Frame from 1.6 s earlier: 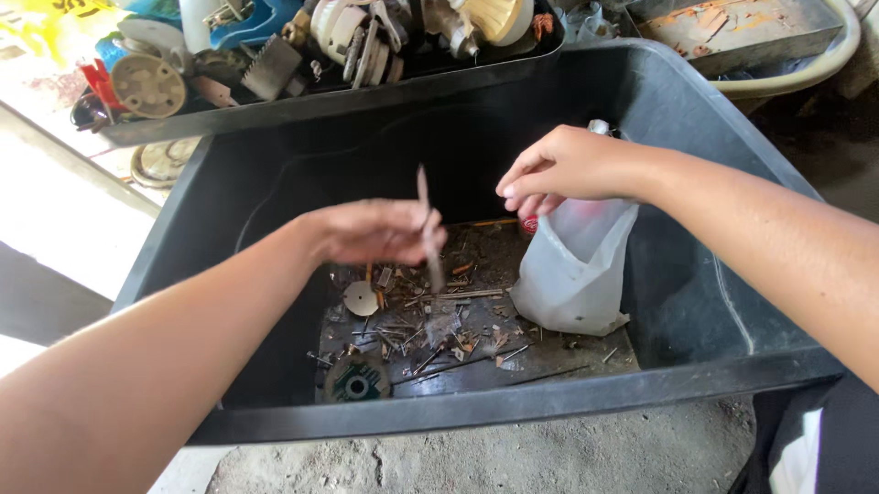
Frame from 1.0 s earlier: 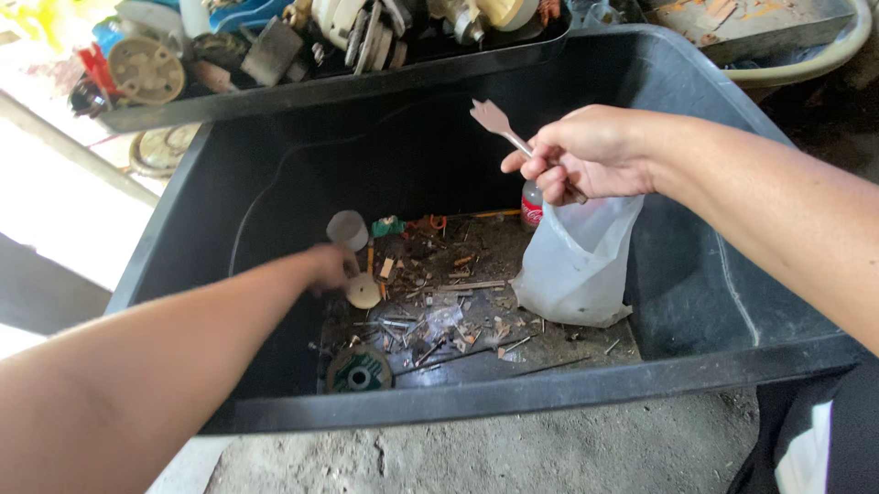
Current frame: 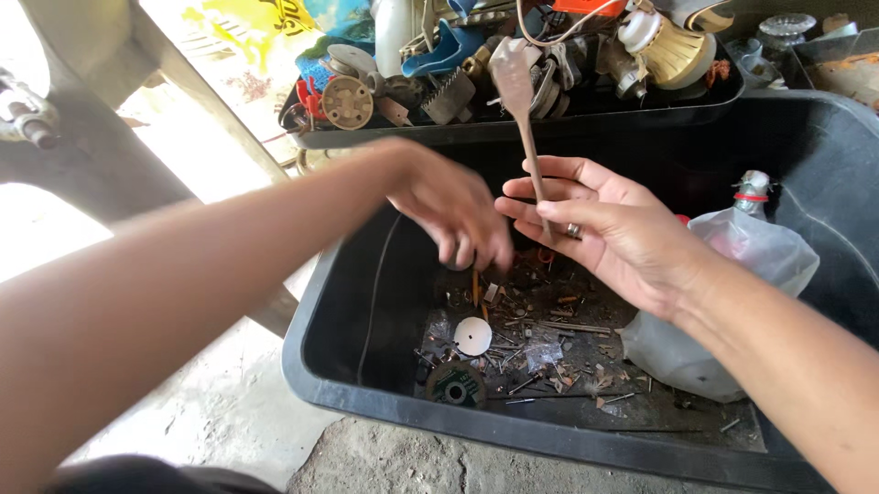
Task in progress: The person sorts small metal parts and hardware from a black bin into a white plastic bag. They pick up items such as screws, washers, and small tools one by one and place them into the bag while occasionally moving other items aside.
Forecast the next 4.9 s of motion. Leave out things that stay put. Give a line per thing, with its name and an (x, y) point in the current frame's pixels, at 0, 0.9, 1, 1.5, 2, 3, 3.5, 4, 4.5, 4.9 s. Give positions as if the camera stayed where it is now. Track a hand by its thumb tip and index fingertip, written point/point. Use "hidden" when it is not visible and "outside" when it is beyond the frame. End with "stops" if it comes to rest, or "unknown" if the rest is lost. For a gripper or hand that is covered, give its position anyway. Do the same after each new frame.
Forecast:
rusty spade drill bit: (526, 134) (339, 68) (344, 65) (371, 96) stops
round chrome knob: hidden hidden hidden hidden hidden (570, 216) (592, 242) (582, 230) (662, 184) (655, 191)
metal latch plate: hidden hidden hidden hidden hidden hidden hidden (502, 267) (659, 216) (646, 222)
left hand: (485, 251)/(502, 263) (304, 45)/(306, 52) (307, 34)/(304, 38) (327, 50)/(281, 6) (485, 258)/(491, 260) (502, 212)/(502, 234) (476, 317)/(480, 284) (494, 266)/(500, 268) (493, 249)/(486, 260) (471, 302)/(460, 306)
right hand: (541, 204)/(523, 168) (494, 170)/(472, 164) (496, 171)/(476, 165) (547, 181)/(527, 177) (576, 296)/(572, 285) (558, 238)/(569, 216) (571, 269)/(589, 243) (572, 218)/(584, 235) (688, 166)/(642, 177) (676, 170)/(634, 184)

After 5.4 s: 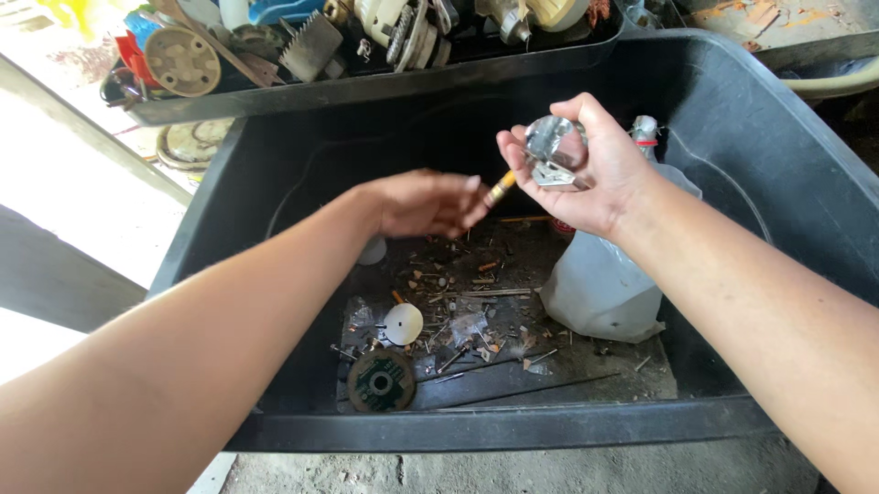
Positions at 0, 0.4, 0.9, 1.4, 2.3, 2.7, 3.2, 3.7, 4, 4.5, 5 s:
round chrome knob: (554, 140) (549, 144) (557, 134) (577, 129) (582, 120) (594, 114) (559, 136) (547, 147) (553, 144) (547, 138) (570, 132)
metal latch plate: (558, 176) (555, 183) (561, 169) (577, 163) (578, 157) (587, 151) (563, 171) (564, 168) (565, 168) (556, 166) (577, 156)
yellow pencil with eraser: (493, 196) (525, 183) (510, 192) (533, 208) (548, 211) (549, 189) (519, 202) (520, 220) (536, 213) (520, 209) (538, 196)
metal hook: hidden hidden (437, 163) outside hidden hidden hidden hidden hidden hidden hidden
small white disc: (402, 324) (402, 324) (402, 324) (402, 324) (402, 324) (402, 324) (426, 263) (534, 134) (539, 127) (531, 121) (560, 106)
green cutting disc: (380, 381) (380, 381) (380, 381) (380, 381) (380, 381) (380, 381) (380, 381) (380, 381) (380, 381) (438, 182) (544, 98)
left hand: (471, 185)/(477, 207) (408, 306)/(416, 284) (399, 167)/(402, 170) (38, 10)/(48, 15) (375, 209)/(369, 201) (376, 304)/(373, 288) (416, 256)/(412, 264) (498, 136)/(509, 115) (421, 272)/(416, 264) (425, 167)/(424, 173) (399, 230)/(414, 220)
right hand: (555, 103)/(521, 127) (554, 110)/(508, 137) (565, 113)/(520, 131) (585, 106)/(547, 121) (594, 98)/(544, 109) (605, 87)/(563, 100) (560, 107)/(527, 126) (543, 92)/(514, 115) (545, 106)/(527, 114) (538, 106)/(511, 116) (568, 88)/(542, 100)

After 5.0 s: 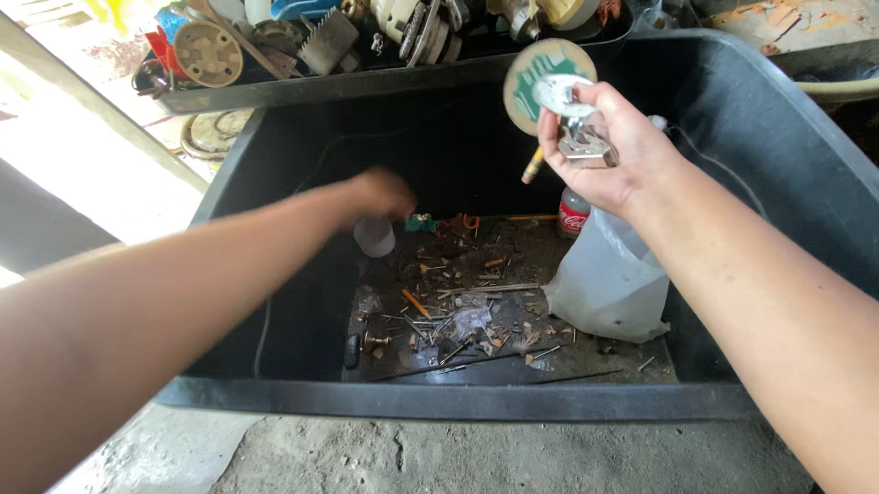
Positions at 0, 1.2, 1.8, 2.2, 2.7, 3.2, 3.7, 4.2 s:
metal latch plate: (586, 151) (578, 160) (574, 160) (577, 158) (576, 164) (575, 165) (574, 164) (579, 147)
yellow pencil with eraser: (534, 162) (530, 174) (528, 175) (531, 173) (530, 178) (530, 181) (528, 181) (529, 155)
green cutting disc: (549, 86) (561, 97) (554, 99) (559, 98) (551, 103) (547, 102) (545, 100) (564, 69)
small brass knob fitting: (375, 342) (348, 359) (415, 312) (424, 347) (439, 274) (437, 252) (435, 224) (432, 185)
bunch of screws and metal bits: hidden hidden hidden hidden (454, 265) (467, 310) (475, 305) (464, 191)
left hand: (413, 224)/(427, 215) (364, 371)/(355, 358) (410, 323)/(410, 317) (423, 342)/(421, 339) (429, 288)/(432, 281) (465, 312)/(456, 312) (472, 320)/(475, 303) (440, 174)/(429, 185)
right hand: (578, 85)/(554, 97) (569, 97)/(550, 105) (566, 97)/(552, 106) (567, 94)/(548, 105) (564, 98)/(550, 106) (564, 100)/(549, 109) (561, 101)/(544, 112) (581, 76)/(555, 88)

